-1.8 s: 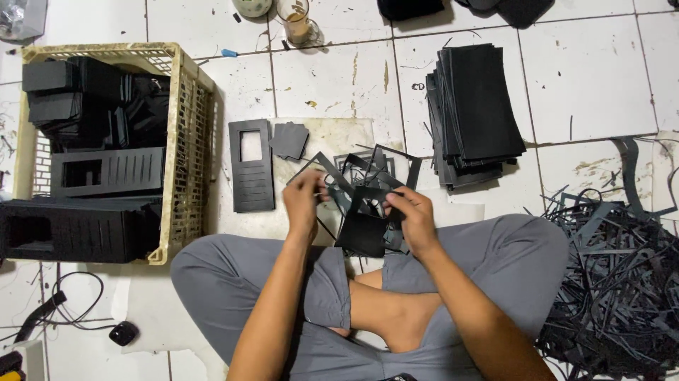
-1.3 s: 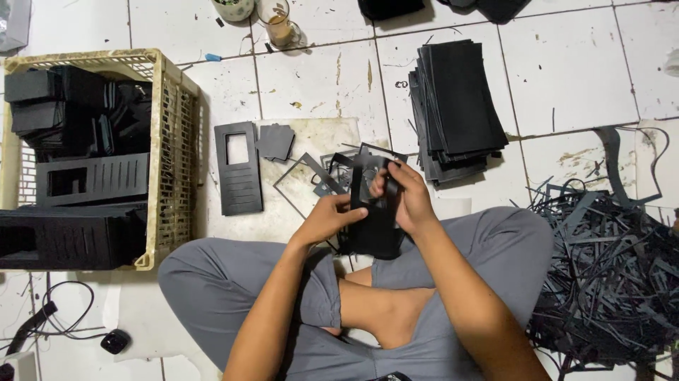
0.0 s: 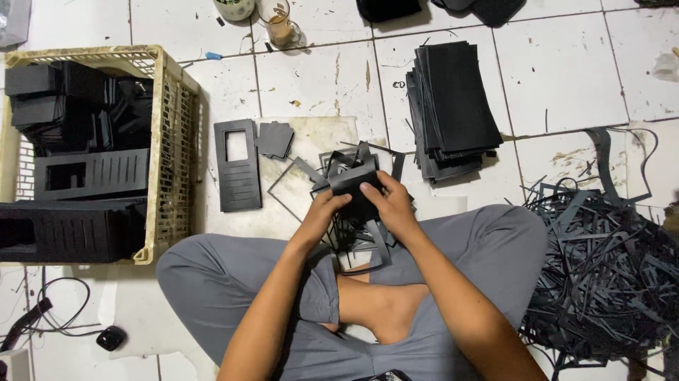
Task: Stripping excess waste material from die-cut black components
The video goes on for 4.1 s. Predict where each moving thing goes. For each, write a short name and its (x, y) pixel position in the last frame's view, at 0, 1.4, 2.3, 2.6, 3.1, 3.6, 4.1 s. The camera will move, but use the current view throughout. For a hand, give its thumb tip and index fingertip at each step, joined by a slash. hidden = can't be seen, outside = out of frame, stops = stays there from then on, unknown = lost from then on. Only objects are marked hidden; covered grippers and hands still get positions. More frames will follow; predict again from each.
left hand: (351, 194)/(353, 196) (347, 190)/(343, 188) (339, 181)/(337, 177) (345, 190)/(340, 191) (346, 188)/(343, 190) (348, 193)/(345, 194) (339, 186)/(339, 189)
right hand: (362, 187)/(359, 176) (351, 193)/(355, 199) (357, 190)/(356, 188) (351, 196)/(355, 191) (358, 193)/(356, 191) (354, 200)/(356, 195) (358, 198)/(358, 194)

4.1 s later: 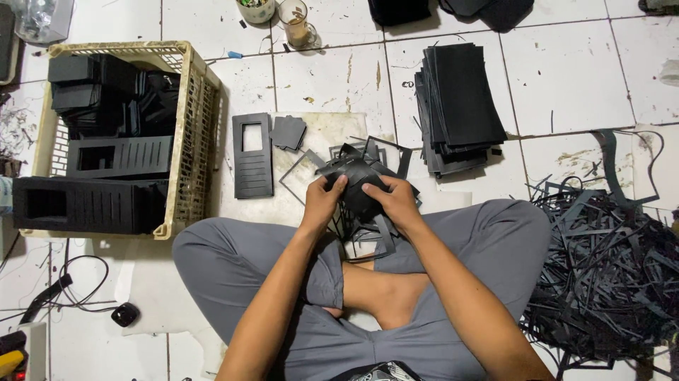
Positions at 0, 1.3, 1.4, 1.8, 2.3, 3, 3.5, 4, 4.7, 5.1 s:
black die-cut slotted panel: (358, 185) (351, 179) (347, 178) (346, 175) stops
left hand: (346, 176)/(346, 180) (359, 183)/(357, 189) (357, 187)/(355, 182) (354, 181)/(352, 178) (332, 170)/(335, 192) (356, 177)/(354, 175) (357, 182)/(354, 172) (347, 176)/(345, 171) (349, 181)/(347, 172) (352, 182)/(343, 167)
right hand: (364, 188)/(364, 185) (368, 189)/(365, 188) (368, 191)/(366, 189) (366, 189)/(370, 175) (373, 175)/(368, 168) (366, 175)/(368, 161) (364, 172)/(363, 170) (364, 199)/(366, 208) (349, 204)/(350, 204) (378, 183)/(375, 183)

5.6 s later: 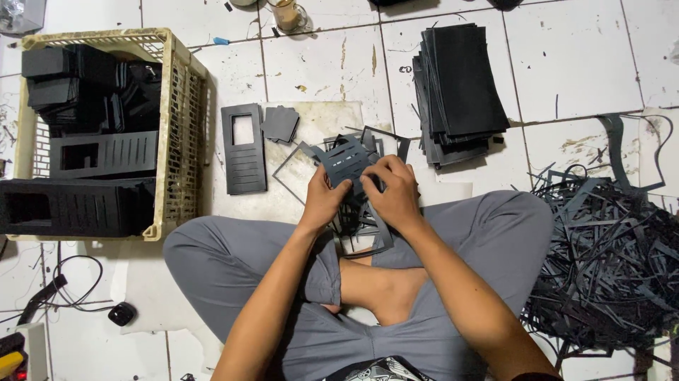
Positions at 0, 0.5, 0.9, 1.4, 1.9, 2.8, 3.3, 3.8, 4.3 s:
black die-cut slotted panel: (347, 165) (343, 164) (344, 162) (337, 159) (363, 175) (300, 184) (253, 154) (246, 152) (246, 152)
left hand: (352, 183)/(345, 163) (343, 176)/(336, 159) (353, 183)/(340, 153) (339, 173)/(328, 149) (351, 186)/(365, 171) (277, 177)/(276, 166) (232, 158)/(230, 150) (219, 164)/(219, 164) (294, 176)/(291, 167)
right hand: (364, 177)/(365, 176) (372, 193)/(375, 195) (363, 179)/(363, 167) (349, 237)/(351, 236) (354, 183)/(362, 169) (310, 187)/(318, 162) (260, 168)/(270, 147) (272, 175)/(271, 163) (394, 193)/(402, 176)

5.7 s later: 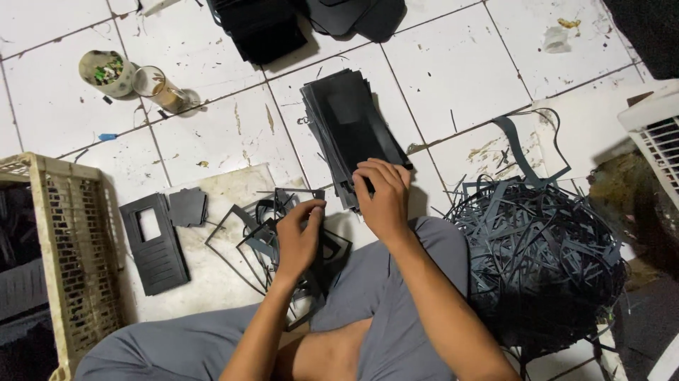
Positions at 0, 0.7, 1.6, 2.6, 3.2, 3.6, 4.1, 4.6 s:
black die-cut slotted panel: (359, 132) (265, 254) (251, 258) (254, 254) (262, 263) (259, 254) (262, 252) (262, 248)
small black rectangular cutout: hidden hidden hidden (228, 226) (169, 216) (152, 215) stops
left hand: (316, 208)/(323, 201) (234, 246)/(241, 242) (242, 250)/(239, 258) (249, 247)/(249, 247) (246, 254)/(244, 251) (226, 252)/(230, 246) (239, 255)/(246, 254) (228, 244)/(244, 247)
right hand: (352, 174)/(353, 174) (273, 249)/(285, 234) (253, 241)/(256, 234) (254, 240)/(259, 234) (196, 223)/(197, 226) (222, 233)/(224, 235) (268, 245)/(271, 241) (265, 243)/(265, 240)

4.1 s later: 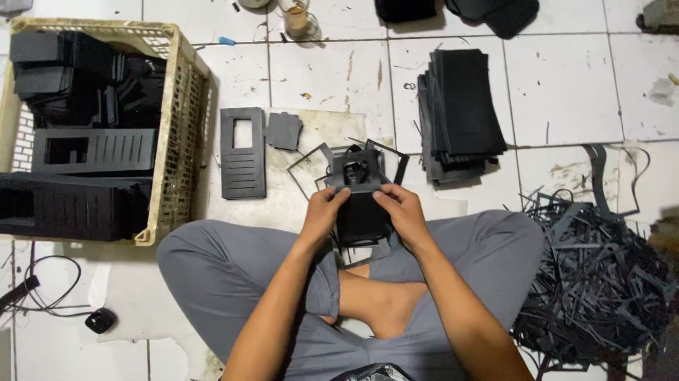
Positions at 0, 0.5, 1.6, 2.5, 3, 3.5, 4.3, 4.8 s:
black die-cut slotted panel: (361, 201) (363, 197) (371, 223) (389, 210) (400, 213) (393, 204) (356, 207) (309, 188)
left hand: (346, 195)/(347, 197) (342, 181)/(350, 190) (313, 189)/(300, 162) (336, 175)/(346, 170) (365, 199)/(368, 205) (331, 177)/(342, 189) (350, 188)/(358, 178) (292, 163)/(298, 162)
right hand: (376, 195)/(376, 192) (373, 192)/(371, 190) (389, 216)/(386, 215) (411, 209)/(407, 207) (421, 195)/(418, 191) (428, 194)/(428, 189) (367, 191)/(366, 191) (379, 198)/(375, 207)

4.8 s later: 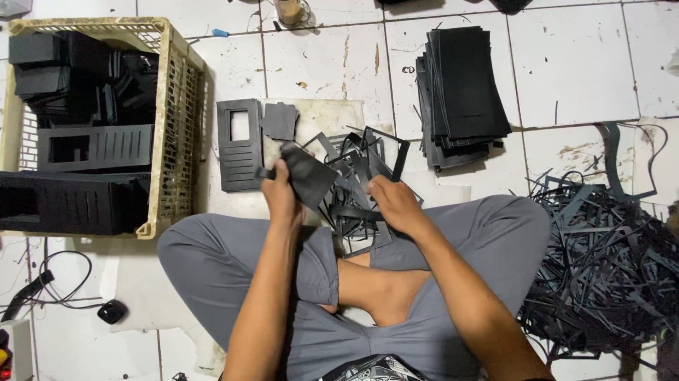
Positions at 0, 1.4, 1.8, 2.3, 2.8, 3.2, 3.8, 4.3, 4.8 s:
black die-cut slotted panel: (303, 178) (358, 190) (359, 188) (359, 186) (358, 181) (351, 168) (348, 167) (362, 179) (360, 174)
left hand: (284, 152)/(291, 151) (345, 169)/(348, 170) (351, 178)/(347, 178) (351, 174)/(352, 180) (353, 177)/(351, 180) (357, 175)/(357, 178) (355, 175)/(354, 177) (356, 176)/(353, 181) (349, 169)/(349, 176)
right hand: (375, 186)/(371, 195) (364, 182)/(363, 179) (364, 182)/(362, 178) (366, 185)/(365, 183) (364, 184)/(364, 182) (367, 183)/(369, 176) (368, 181)/(366, 179) stops

